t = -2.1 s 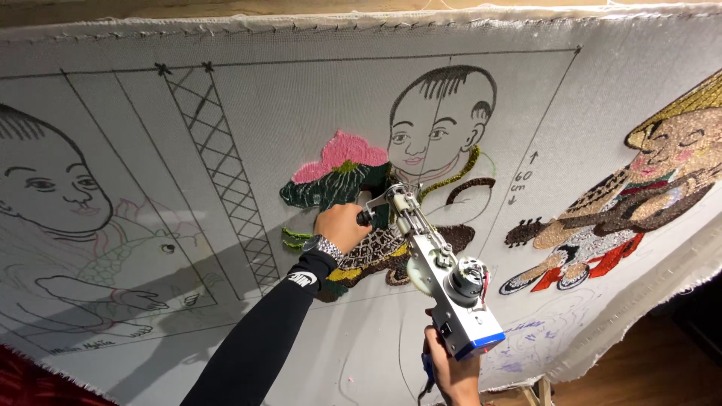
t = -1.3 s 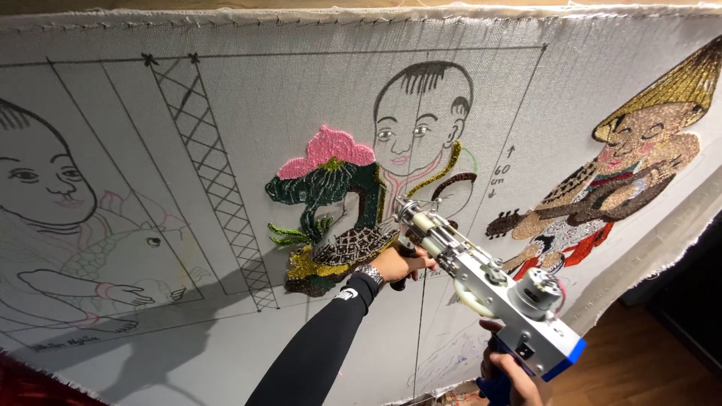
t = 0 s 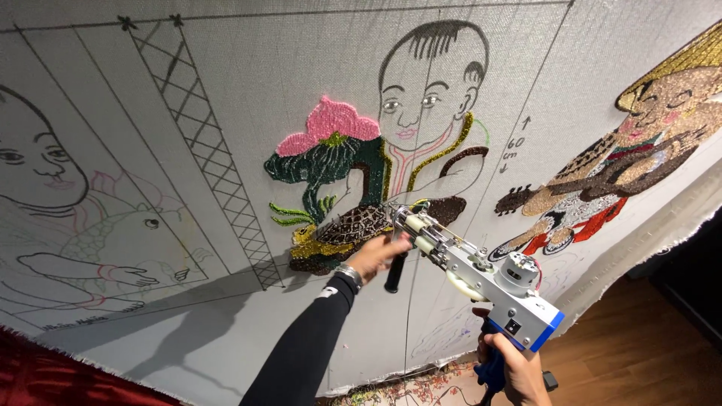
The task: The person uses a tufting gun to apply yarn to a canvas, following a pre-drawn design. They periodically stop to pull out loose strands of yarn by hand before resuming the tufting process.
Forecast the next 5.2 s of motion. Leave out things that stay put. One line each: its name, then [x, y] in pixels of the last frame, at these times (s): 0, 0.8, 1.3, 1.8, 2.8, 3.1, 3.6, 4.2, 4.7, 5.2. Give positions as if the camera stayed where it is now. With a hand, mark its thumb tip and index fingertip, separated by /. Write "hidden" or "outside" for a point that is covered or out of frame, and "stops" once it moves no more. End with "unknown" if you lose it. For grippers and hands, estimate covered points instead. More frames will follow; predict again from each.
white and blue tufting gun: [479, 282] [489, 280] [489, 279] [492, 278] [489, 278] [490, 284] [492, 286] stops
left hand: [403, 246]/[406, 245] [382, 205]/[386, 208] [390, 211]/[390, 215] [386, 203]/[387, 204] [375, 215]/[369, 213] [390, 245]/[387, 239] [404, 248]/[403, 232] [383, 205]/[384, 207] [393, 216]/[384, 222] [385, 219]/[382, 224]
right hand: [489, 336]/[482, 317] [495, 333]/[489, 329] [496, 332]/[490, 331] [497, 330]/[488, 316] [494, 331]/[487, 326] [494, 338]/[485, 320] [495, 341]/[486, 325] [499, 339]/[489, 324] [499, 336]/[492, 334] [499, 336]/[493, 335]

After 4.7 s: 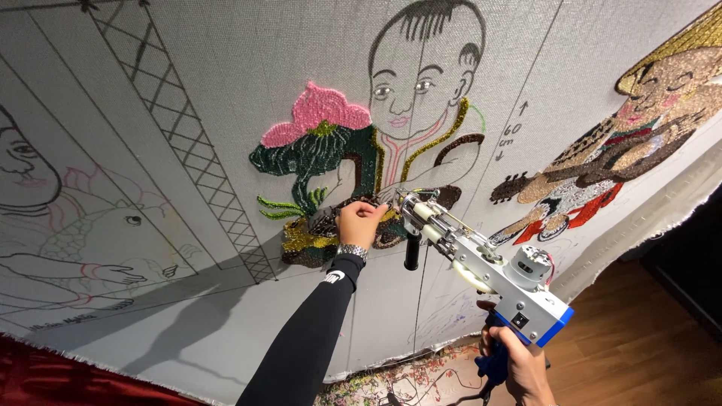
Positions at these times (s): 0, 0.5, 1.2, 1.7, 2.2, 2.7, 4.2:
white and blue tufting gun: [491, 276] [492, 274] [490, 277] [486, 278] [478, 275] [473, 274] [429, 266]
left hand: [386, 208]/[377, 214] [377, 211]/[374, 216] [373, 195]/[369, 199] [371, 195]/[369, 197] [412, 258]/[401, 237] [415, 251]/[407, 252] [351, 235]/[341, 225]
right hand: [495, 329]/[488, 326] [495, 328]/[490, 327] [496, 332]/[489, 330] [494, 333]/[488, 331] [485, 331]/[482, 331] [478, 329]/[475, 330] [421, 316]/[425, 307]

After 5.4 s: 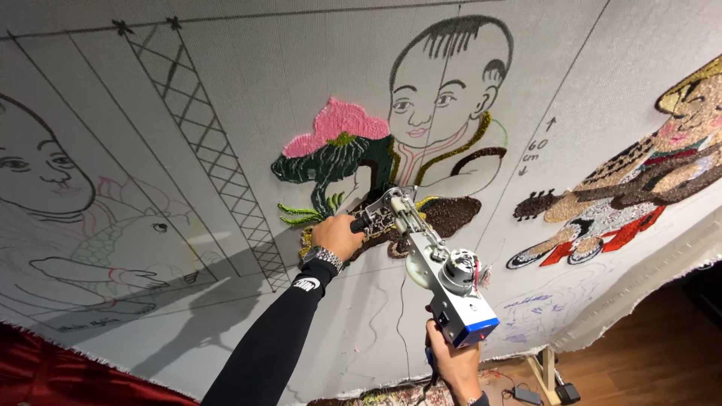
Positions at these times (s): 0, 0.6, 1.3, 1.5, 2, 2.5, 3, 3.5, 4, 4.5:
white and blue tufting gun: [443, 272] [444, 270] [447, 264] [448, 265] [451, 263] [454, 256] [453, 258] [455, 264] [500, 278] [527, 290]
left hand: [361, 231]/[356, 229] [361, 227]/[359, 223] [360, 222]/[356, 218] [360, 223]/[356, 219] [360, 221]/[356, 217] [360, 215]/[355, 210] [358, 212]/[355, 205] [363, 216]/[356, 207] [435, 247]/[430, 237] [454, 253]/[449, 260]
right hand: [430, 324]/[432, 312] [432, 321]/[434, 318] [434, 317]/[435, 309] [433, 320]/[437, 313] [434, 319]/[436, 312] [437, 312]/[437, 313] [436, 313]/[437, 304] [437, 319]/[436, 302] [504, 347]/[494, 315] [528, 361]/[511, 325]

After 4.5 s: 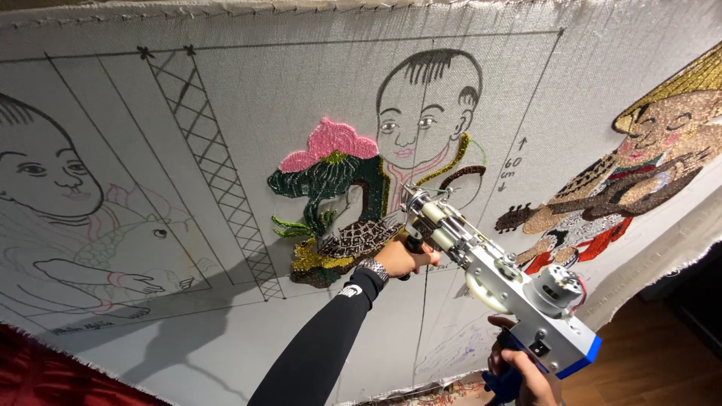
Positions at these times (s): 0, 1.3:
white and blue tufting gun: [505, 289] [467, 292]
left hand: [440, 257]/[436, 264] [408, 285]/[403, 286]
right hand: [507, 353]/[492, 323] [473, 346]/[466, 327]

